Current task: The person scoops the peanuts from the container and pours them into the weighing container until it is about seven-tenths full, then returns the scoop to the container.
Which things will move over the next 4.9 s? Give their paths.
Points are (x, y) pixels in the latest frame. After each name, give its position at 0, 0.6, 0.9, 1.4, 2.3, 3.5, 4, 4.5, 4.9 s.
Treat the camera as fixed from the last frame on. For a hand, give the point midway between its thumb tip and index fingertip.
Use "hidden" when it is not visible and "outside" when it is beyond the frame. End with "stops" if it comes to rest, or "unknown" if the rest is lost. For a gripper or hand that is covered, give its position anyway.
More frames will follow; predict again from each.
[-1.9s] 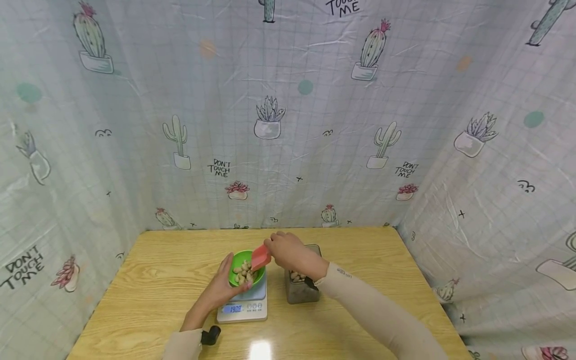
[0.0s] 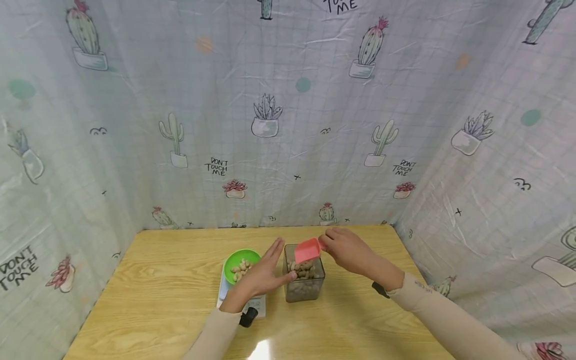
red plastic scoop: (309, 250) (311, 260) (311, 261) (311, 267) (306, 270) (307, 266) (312, 264) (316, 260) (319, 255)
right hand: (321, 249) (315, 253) (316, 254) (315, 264) (312, 267) (314, 265) (319, 264) (326, 262) (329, 256)

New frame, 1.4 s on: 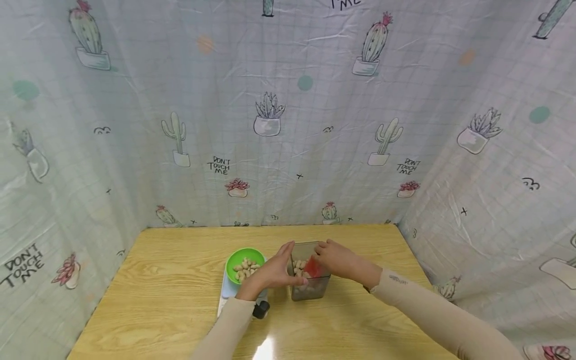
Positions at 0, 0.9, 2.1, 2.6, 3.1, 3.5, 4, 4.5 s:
red plastic scoop: (313, 267) (309, 269) (309, 266) (314, 263) (319, 260) (321, 254) (320, 241) (302, 236)
left hand: (299, 260) (300, 262) (299, 262) (299, 262) (299, 262) (299, 260) (289, 253) (270, 247)
right hand: (317, 263) (314, 267) (316, 265) (322, 264) (328, 261) (332, 256) (331, 241) (313, 237)

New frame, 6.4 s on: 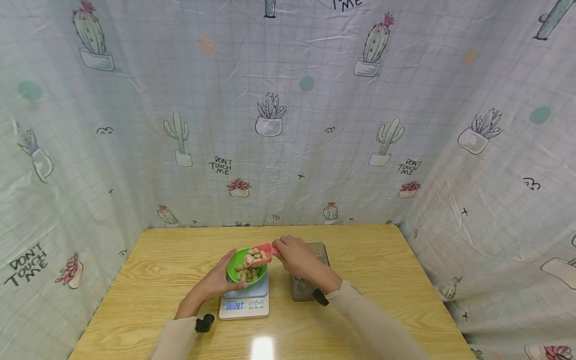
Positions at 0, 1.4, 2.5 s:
red plastic scoop: (261, 255) (264, 250) (300, 239)
left hand: (239, 267) (238, 267) (248, 252)
right hand: (271, 253) (273, 247) (313, 241)

